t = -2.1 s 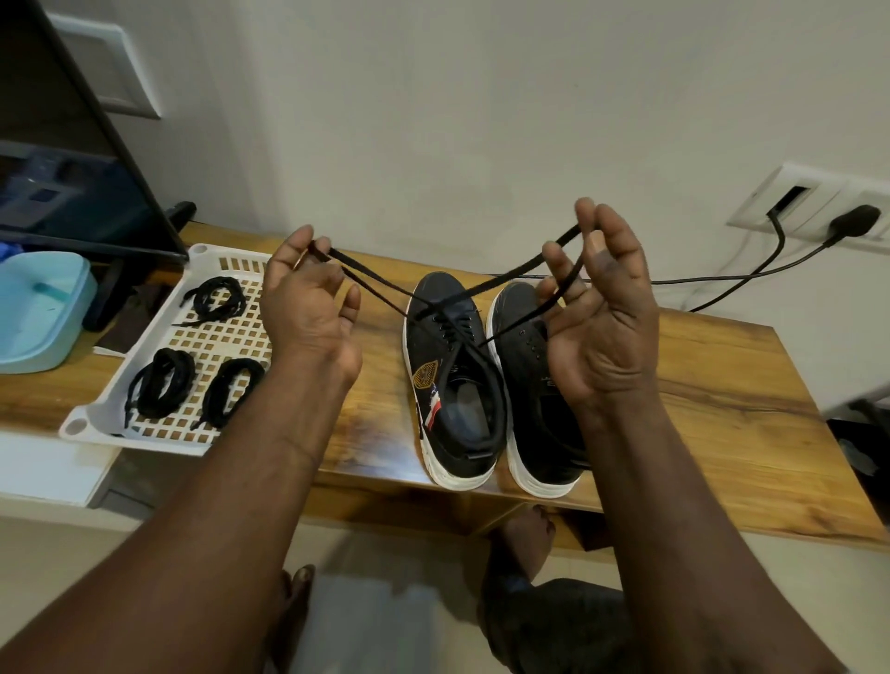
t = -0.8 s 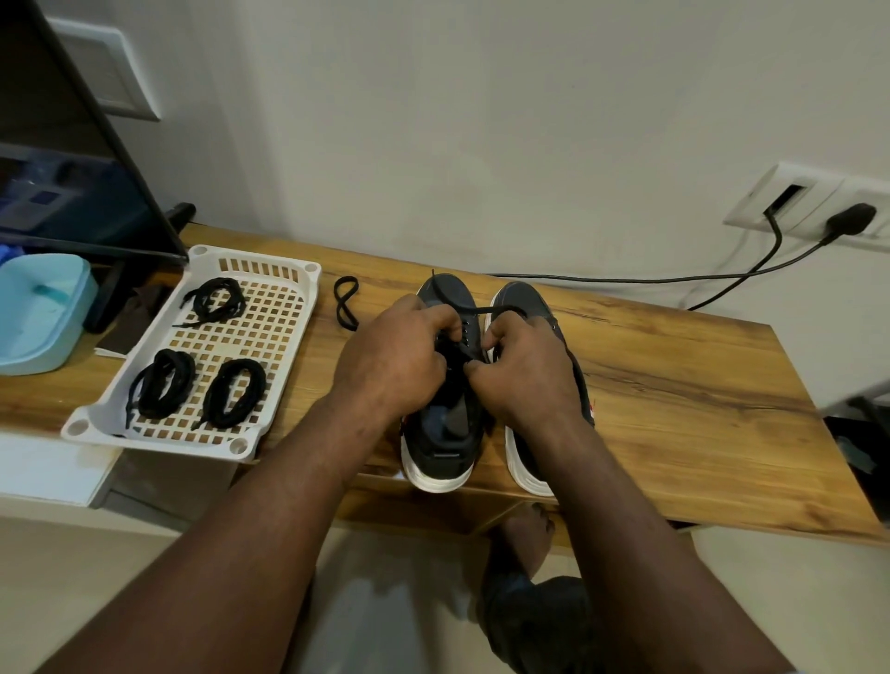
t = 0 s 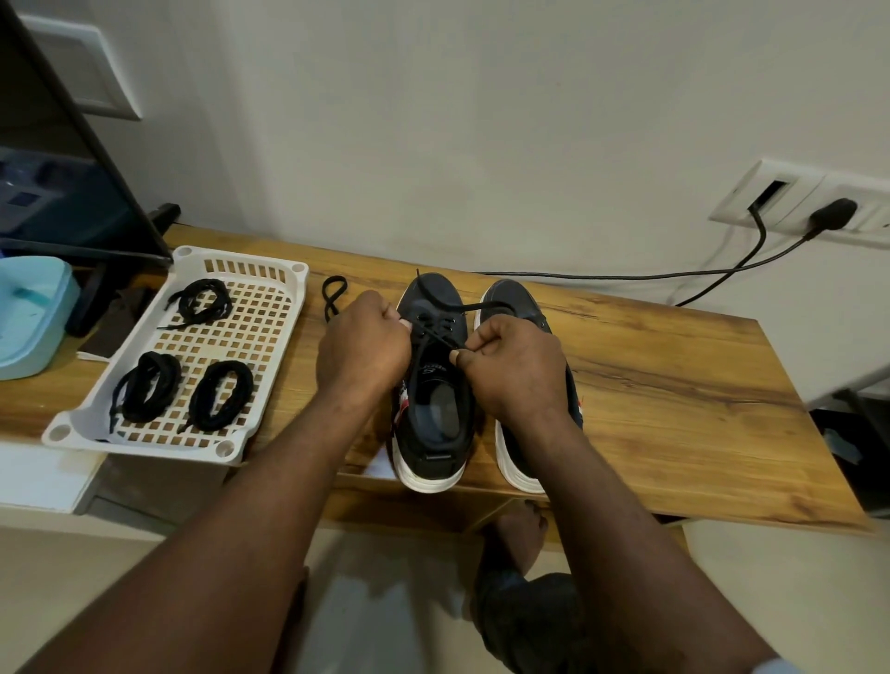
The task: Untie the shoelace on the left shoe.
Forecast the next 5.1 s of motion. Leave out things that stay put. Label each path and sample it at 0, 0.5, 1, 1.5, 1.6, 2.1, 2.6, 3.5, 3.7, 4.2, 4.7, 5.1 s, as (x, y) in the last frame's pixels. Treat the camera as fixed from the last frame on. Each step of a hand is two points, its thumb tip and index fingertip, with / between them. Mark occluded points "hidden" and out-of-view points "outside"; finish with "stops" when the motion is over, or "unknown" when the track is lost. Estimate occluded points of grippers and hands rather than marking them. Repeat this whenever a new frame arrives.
black sneaker with white sole: (432, 382) (430, 385) (429, 386) (429, 385) (428, 386) (429, 385) (427, 384) (414, 387) stops
black shoelace: (434, 329) (440, 338) (437, 337) (441, 334) (439, 337) (430, 328) (401, 322) (430, 337) (430, 332) (451, 331) (415, 343) (466, 336)
left hand: (400, 319)/(405, 317) (435, 343)/(434, 335) (434, 330)/(431, 331) (446, 334)/(437, 326) (445, 345)/(440, 344) (441, 306)/(434, 303) (374, 256)/(380, 257) (409, 328)/(405, 342) (410, 330)/(401, 347) (400, 333)/(391, 344) (400, 331)/(392, 343) (393, 333)/(390, 343)
right hand: (456, 350)/(470, 352) (452, 352)/(467, 347) (452, 352)/(467, 347) (455, 352)/(467, 347) (455, 351)/(466, 346) (450, 351)/(466, 346) (448, 353)/(462, 346) (462, 324)/(464, 334) (454, 332)/(458, 320) (515, 301)/(511, 307) (418, 341)/(423, 344) (514, 279)/(504, 280)

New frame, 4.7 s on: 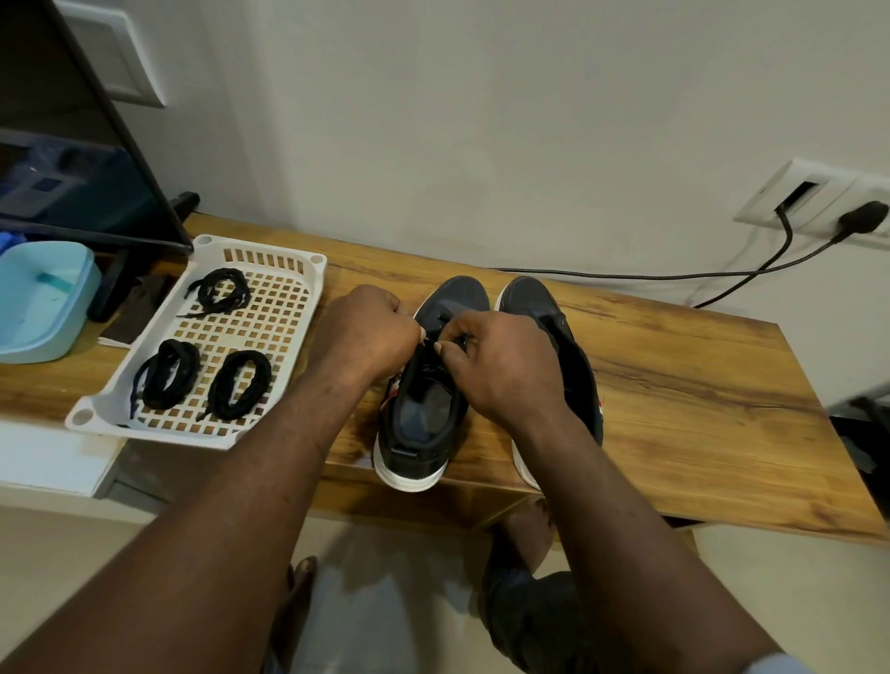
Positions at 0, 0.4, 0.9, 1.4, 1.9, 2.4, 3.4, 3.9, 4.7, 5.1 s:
black shoelace: (435, 338) (488, 331) (464, 316) (451, 337) (449, 333) (462, 338) (450, 323) (447, 325) (417, 316) (453, 338)
left hand: (420, 325)/(412, 337) (413, 327)/(410, 337) (414, 327)/(408, 337) (420, 326)/(442, 325) (446, 337)/(459, 317) (457, 346)/(461, 333) (443, 281)/(443, 293) (438, 281)/(439, 293) (400, 246)/(417, 257) (453, 332)/(454, 321)
right hand: (439, 335)/(443, 339) (538, 275)/(528, 276) (497, 287)/(489, 289) (439, 352)/(464, 357) (452, 356)/(466, 325) (477, 348)/(483, 334) stops

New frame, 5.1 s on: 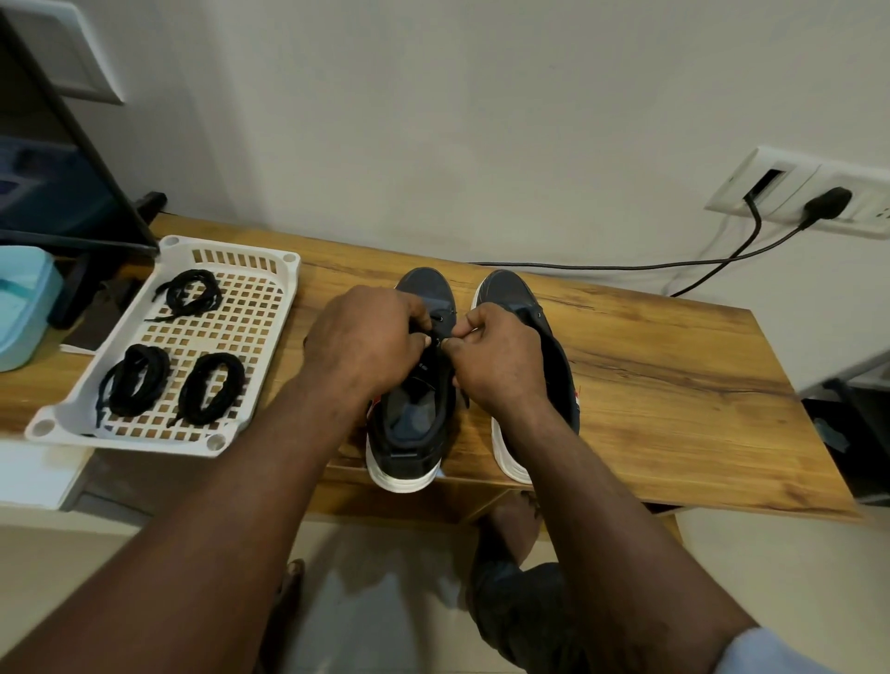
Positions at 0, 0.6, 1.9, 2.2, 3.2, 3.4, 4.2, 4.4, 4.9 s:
black shoelace: (428, 333) (410, 316) (405, 324) (418, 324) (416, 324) (406, 328) (406, 332) (433, 308) (410, 327)
left hand: (429, 328)/(430, 316) (382, 302)/(392, 299) (387, 325)/(390, 341) stops
right hand: (454, 340)/(456, 333) (452, 339)/(453, 329) (416, 338)/(422, 331) (460, 324)/(459, 310) (451, 313)/(430, 319) (406, 330)/(411, 337) (410, 332)/(413, 331) (485, 267)/(476, 268) (421, 325)/(423, 331)

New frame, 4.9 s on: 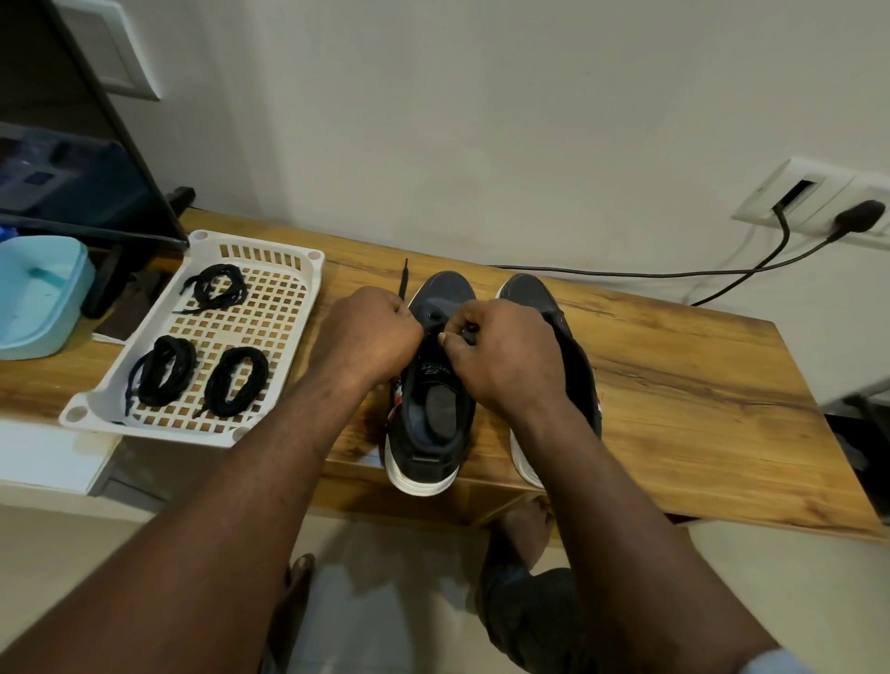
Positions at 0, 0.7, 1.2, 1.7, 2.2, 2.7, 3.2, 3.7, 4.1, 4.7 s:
black shoelace: (435, 328) (452, 331) (451, 334) (454, 335) (445, 332) (437, 330) (447, 335) (439, 323) (443, 310) (434, 313)
left hand: (411, 326)/(418, 336) (441, 334)/(455, 315) (424, 332)/(453, 315) (434, 309)/(432, 312) (436, 318)/(425, 330) (438, 300)/(427, 316) (450, 342)/(450, 325) (448, 307)/(438, 286) (429, 273)/(437, 281) (428, 284)/(436, 292)
right hand: (446, 326)/(448, 332) (460, 333)/(467, 311) (492, 347)/(488, 331) (493, 348)/(485, 329) (490, 350)/(488, 329) stops

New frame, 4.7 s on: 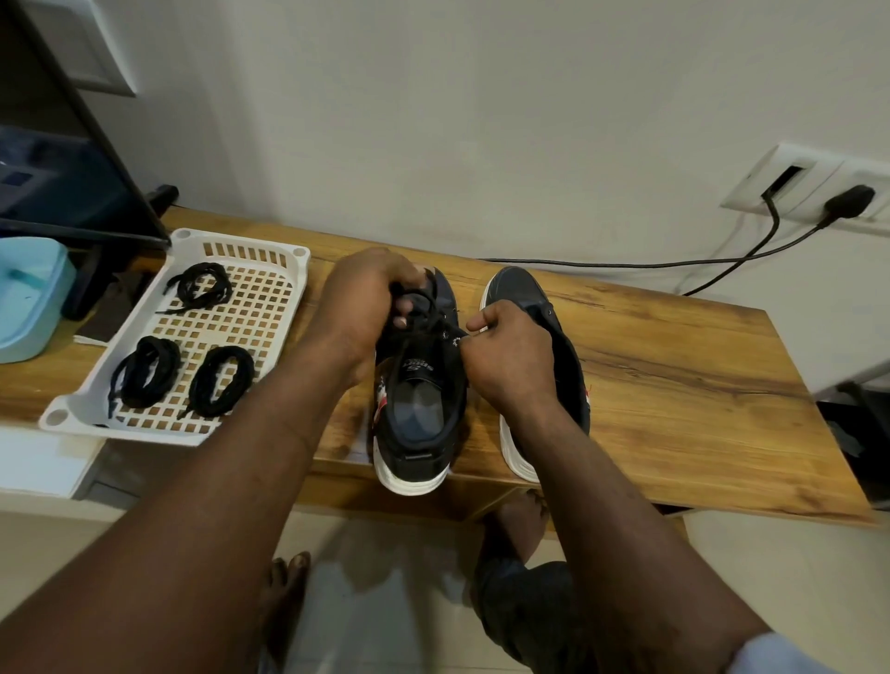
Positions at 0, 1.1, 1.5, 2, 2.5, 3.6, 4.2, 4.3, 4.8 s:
black shoelace: (417, 307) (408, 320) (418, 312) (436, 301) (405, 321) (429, 319) (472, 345) (461, 344) (429, 330)
left hand: (411, 278)/(419, 286) (391, 329)/(402, 330) (393, 325)/(396, 331) (393, 324)/(393, 329) (392, 325)/(392, 331) (394, 324)/(396, 333) (401, 326)/(419, 305) (408, 332)/(427, 298) (403, 323)/(425, 295)
right hand: (471, 341)/(471, 324) (422, 337)/(424, 325) (441, 314)/(439, 302) (494, 278)/(479, 274) (407, 324)/(410, 332) (446, 304)/(448, 297) (510, 274)/(500, 279) (475, 303)/(475, 308) (457, 330)/(465, 314)

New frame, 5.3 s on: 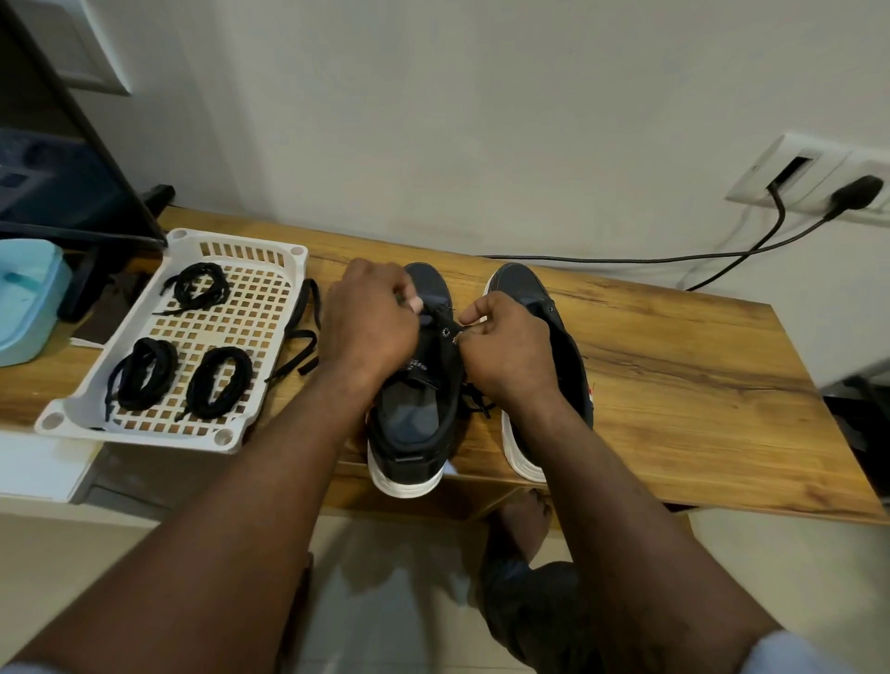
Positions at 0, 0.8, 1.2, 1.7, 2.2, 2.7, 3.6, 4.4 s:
black shoelace: (427, 320) (415, 309) (412, 301) (401, 307) (416, 311) (426, 317) (420, 318) (394, 315)
left hand: (409, 298)/(414, 299) (421, 280)/(413, 284) (423, 281)/(427, 289) (417, 299)/(374, 267) (419, 287)/(421, 298) (429, 316)/(421, 315) (426, 324)/(420, 322) (371, 297)/(344, 260)
right hand: (474, 337)/(463, 319) (467, 332)/(466, 322) (463, 331)/(466, 319) (455, 336)/(455, 323) stops

